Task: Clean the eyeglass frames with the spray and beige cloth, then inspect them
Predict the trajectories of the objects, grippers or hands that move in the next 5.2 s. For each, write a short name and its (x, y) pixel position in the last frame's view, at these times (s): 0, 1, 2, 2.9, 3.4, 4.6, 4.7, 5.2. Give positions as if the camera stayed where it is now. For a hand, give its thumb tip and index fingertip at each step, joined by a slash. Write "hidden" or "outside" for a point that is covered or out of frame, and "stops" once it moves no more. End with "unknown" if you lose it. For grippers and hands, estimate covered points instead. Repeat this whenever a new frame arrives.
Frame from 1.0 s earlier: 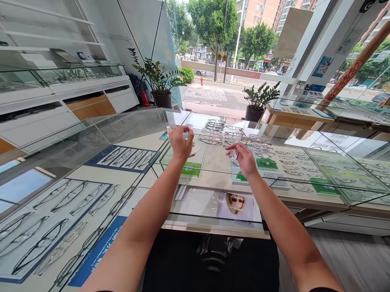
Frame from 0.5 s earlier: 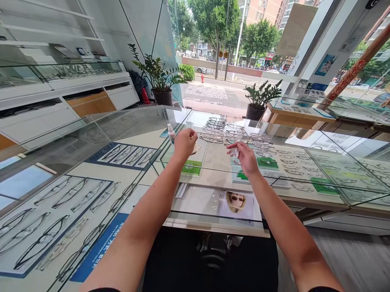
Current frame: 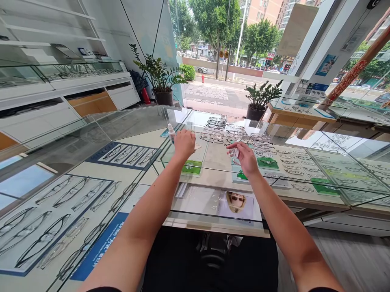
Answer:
beige cleaning cloth: (196, 148) (196, 135) (225, 159) (226, 164) (228, 162) (227, 159) stops
left hand: (192, 134)/(193, 138) (194, 135)/(192, 136) (223, 151)/(221, 148) (234, 152)/(231, 157) (233, 154)/(235, 155) (237, 157)/(235, 155) (237, 156)/(234, 156) (233, 145)/(232, 152)

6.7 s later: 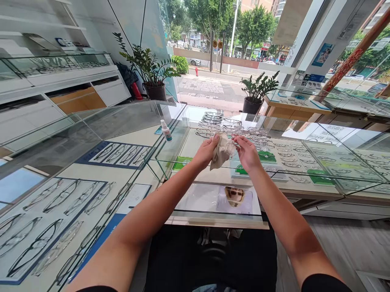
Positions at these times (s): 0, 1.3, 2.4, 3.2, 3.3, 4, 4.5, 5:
thin metal-rimmed eyeglasses: (233, 144) (227, 147) (225, 153) stops
left hand: (221, 134)/(224, 143) (227, 144)/(226, 141) stops
right hand: (236, 137)/(236, 141) (227, 144)/(227, 147) (223, 148)/(222, 157) (224, 147)/(223, 155) stops

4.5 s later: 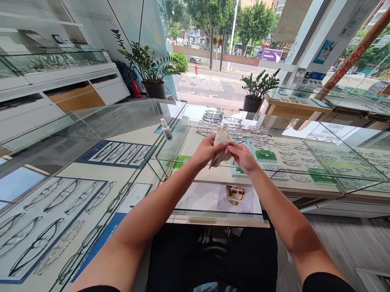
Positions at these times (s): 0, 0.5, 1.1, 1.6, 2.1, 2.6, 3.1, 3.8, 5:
beige cleaning cloth: (220, 148) (219, 148) (219, 150) (220, 150) (219, 150) (217, 148) (220, 149) (206, 144) (207, 150)
thin metal-rimmed eyeglasses: (227, 149) (227, 149) (226, 146) (228, 145) (226, 144) (225, 151) (226, 149) (223, 145) (233, 135)
left hand: (230, 142)/(226, 143) (230, 140)/(225, 144) (224, 133)/(224, 145) (225, 140)/(226, 142) (229, 148)/(227, 143) (229, 141)/(225, 145) (218, 129)/(219, 141) (217, 136)/(203, 152) (228, 151)/(215, 134)
right hand: (227, 146)/(226, 153) (225, 146)/(225, 154) (225, 146)/(225, 155) (229, 144)/(230, 153) (227, 143)/(228, 153) (223, 148)/(223, 156) (225, 145)/(225, 154) (237, 141)/(237, 151) (259, 115)/(251, 126)

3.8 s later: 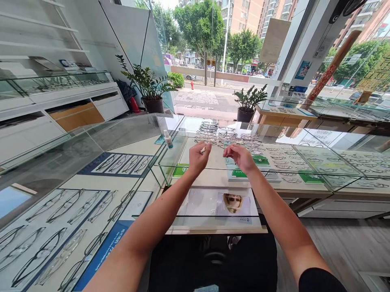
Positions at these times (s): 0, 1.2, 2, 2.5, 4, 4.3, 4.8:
beige cleaning cloth: (204, 149) (205, 152) (186, 122) (189, 123) (195, 124) stops
thin metal-rimmed eyeglasses: (218, 149) (225, 140) (224, 112) (228, 112) (234, 110) stops
left hand: (213, 142)/(201, 157) (222, 153)/(211, 139) (224, 121)/(200, 97) (231, 126)/(203, 106) (227, 121)/(207, 99) (230, 123)/(207, 101) (230, 125)/(209, 101)
right hand: (230, 146)/(230, 154) (242, 123)/(238, 132) (247, 129)/(248, 108) (254, 126)/(253, 102) (252, 123)/(251, 102) (250, 123)/(249, 103) (246, 125)/(249, 107)

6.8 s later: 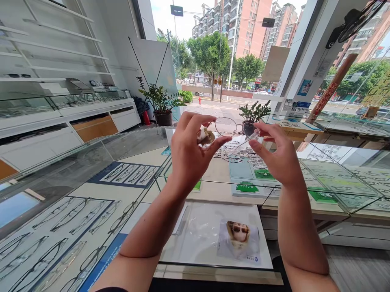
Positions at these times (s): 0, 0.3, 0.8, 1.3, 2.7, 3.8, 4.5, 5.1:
left hand: (235, 139)/(217, 121) (233, 140)/(216, 122) (233, 139)/(217, 123) (233, 139)/(218, 119) (226, 132)/(209, 111) (227, 135)/(211, 111) (229, 136)/(211, 109) (230, 136)/(215, 111)
right hand: (249, 140)/(251, 124) (249, 140)/(253, 124) (252, 139)/(256, 122) (252, 138)/(259, 118) (258, 137)/(275, 110) (267, 129)/(265, 125) (269, 130)/(264, 125) (269, 129)/(261, 119)

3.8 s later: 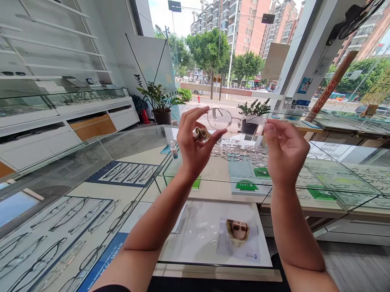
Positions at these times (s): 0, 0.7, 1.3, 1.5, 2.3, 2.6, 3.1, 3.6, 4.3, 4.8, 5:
beige cleaning cloth: (200, 134) (202, 134) (206, 134) (205, 134) (204, 135) (206, 134) (211, 137) (216, 138) (215, 136) (219, 139) (224, 135)
thin metal-rimmed eyeglasses: (236, 121) (236, 121) (238, 123) (237, 123) (234, 123) (236, 124) (236, 136) (237, 139) (229, 132) (227, 138) (231, 137)
left hand: (225, 133)/(209, 109) (228, 135)/(209, 107) (229, 134)/(213, 109) (229, 134)/(212, 108) (229, 133)/(214, 108) (230, 133)/(214, 108) (234, 139)/(223, 114) (237, 141)/(229, 119) (234, 135)/(227, 139) (224, 142)/(222, 147) (225, 140)/(223, 143)
right hand: (267, 127)/(264, 123) (269, 128)/(264, 122) (269, 127)/(261, 117) (267, 127)/(260, 118) (259, 129)/(254, 127) (258, 129)/(253, 128) (249, 133)/(245, 132) (241, 136)/(240, 138) (235, 136)/(229, 136) (284, 164)/(287, 163) (284, 165)/(289, 164)

